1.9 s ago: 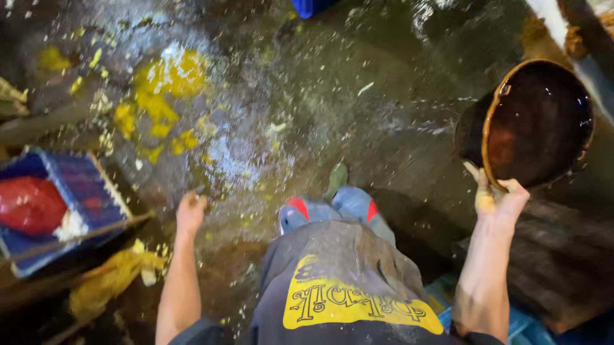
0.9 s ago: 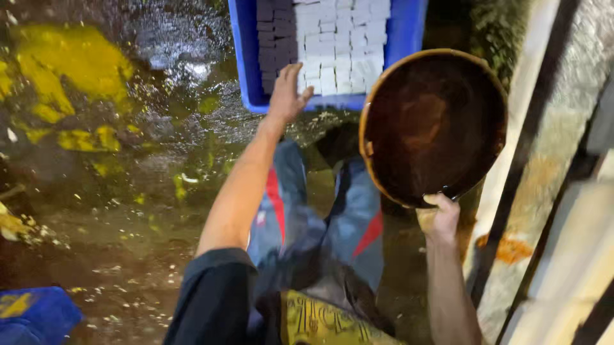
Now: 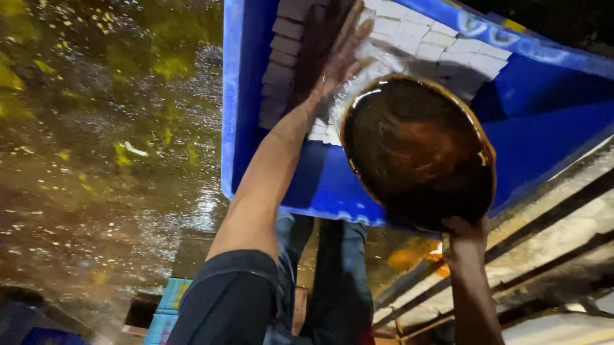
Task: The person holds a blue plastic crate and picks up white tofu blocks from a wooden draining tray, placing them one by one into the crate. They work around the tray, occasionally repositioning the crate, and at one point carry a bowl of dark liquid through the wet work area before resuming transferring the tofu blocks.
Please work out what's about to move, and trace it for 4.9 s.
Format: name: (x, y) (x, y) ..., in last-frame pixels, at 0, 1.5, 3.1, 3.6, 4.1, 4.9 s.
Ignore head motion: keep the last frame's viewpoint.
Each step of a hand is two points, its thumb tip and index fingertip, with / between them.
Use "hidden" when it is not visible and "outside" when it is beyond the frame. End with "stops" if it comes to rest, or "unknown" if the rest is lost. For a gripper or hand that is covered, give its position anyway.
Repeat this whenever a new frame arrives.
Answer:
dark round bucket: (418, 153) (492, 128) hidden hidden hidden hidden
left hand: (379, 66)/(375, 11) (399, 170)/(353, 136) (517, 21)/(435, 57) (486, 51)/(435, 80) (483, 55)/(434, 83) outside/(461, 29)
right hand: (449, 219)/(458, 191) (523, 223)/(552, 179) unknown

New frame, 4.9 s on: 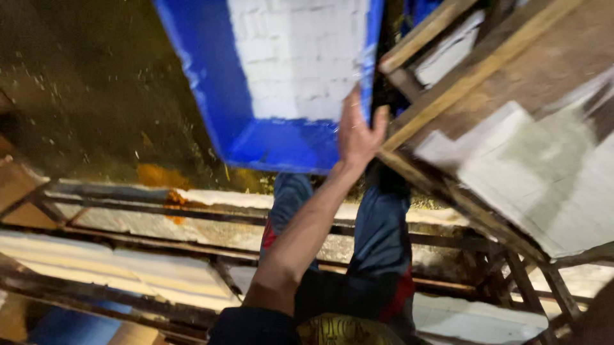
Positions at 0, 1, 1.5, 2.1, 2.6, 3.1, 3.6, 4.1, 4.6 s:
stack of white tofu blocks: hidden hidden hidden (594, 105) (551, 122) (532, 164) (273, 120) (266, 113) (263, 113)
left hand: (383, 111)/(358, 86) (296, 115)/(290, 100) (269, 119)/(267, 101) (269, 114)/(264, 92) (268, 113)/(263, 91) (268, 109)/(262, 89) (287, 114)/(288, 104) (312, 119)/(315, 109) (303, 121)/(305, 107)
right hand: (561, 143)/(585, 97) (337, 113)/(344, 92) unknown

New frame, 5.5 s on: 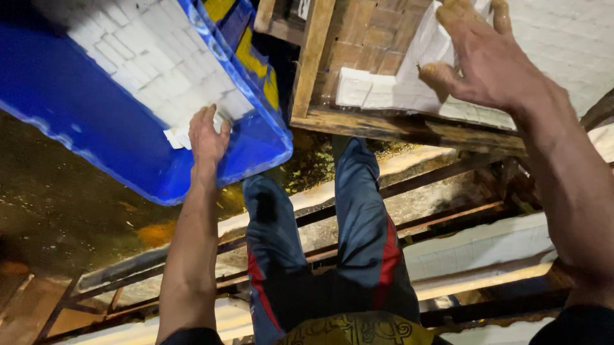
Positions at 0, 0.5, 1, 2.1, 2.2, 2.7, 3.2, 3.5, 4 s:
stack of white tofu blocks: (436, 46) (457, 54) (242, 117) hidden hidden (256, 105) (257, 106) (262, 105) hidden
stack of white tofu blocks: hidden hidden hidden (426, 70) (410, 93) (386, 102) (363, 109) (401, 97) (243, 117)
left hand: (228, 121)/(213, 101) (219, 112)/(202, 95) (245, 119)/(237, 99) (265, 110)/(256, 92) (263, 108)/(256, 93) (256, 102)/(243, 82) (246, 105)/(232, 87) (243, 102)/(231, 86) (281, 93)/(271, 74)
right hand: (426, 72)/(444, 3) (432, 93)/(456, 32) (224, 126)/(234, 92) (415, 85)/(427, 56) (396, 103)/(404, 70) (386, 123)/(385, 84) (368, 117)/(347, 82) (412, 118)/(392, 81) (251, 121)/(239, 98)

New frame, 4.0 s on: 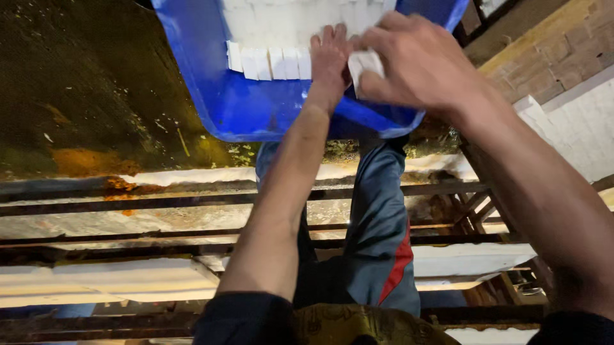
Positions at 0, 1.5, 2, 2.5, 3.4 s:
left hand: (360, 58)/(359, 33) (387, 37)/outside (387, 27)/outside (390, 24)/outside (398, 40)/outside
right hand: (373, 78)/(372, 47) outside outside outside (609, 95)/(601, 16)

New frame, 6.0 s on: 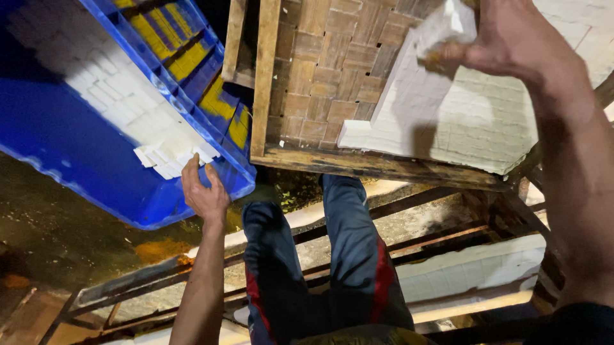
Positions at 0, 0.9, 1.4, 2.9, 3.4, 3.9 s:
stack of white tofu blocks: hidden (434, 65) (231, 145) hidden hidden hidden
stack of white tofu blocks: hidden hidden hidden (433, 89) (410, 118) (373, 144)
left hand: (209, 165)/(196, 154) (222, 158)/(209, 148) (237, 151)/(229, 139) (207, 125)/(196, 114) stops

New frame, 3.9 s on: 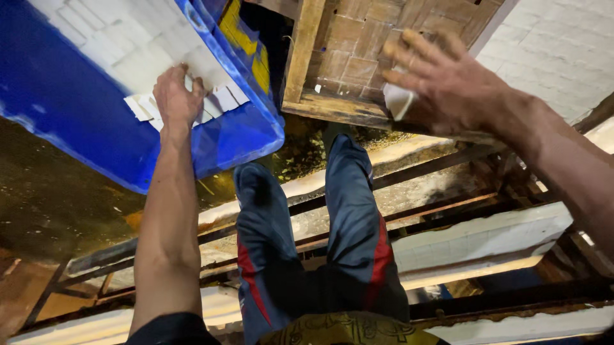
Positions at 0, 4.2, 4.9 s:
stack of white tofu blocks: hidden outside (253, 71)
left hand: (198, 78)/(185, 64) (258, 48)/(246, 32) (260, 71)/(253, 33)
right hand: (412, 118)/(386, 70) (404, 31)/outside (240, 62)/(237, 38)

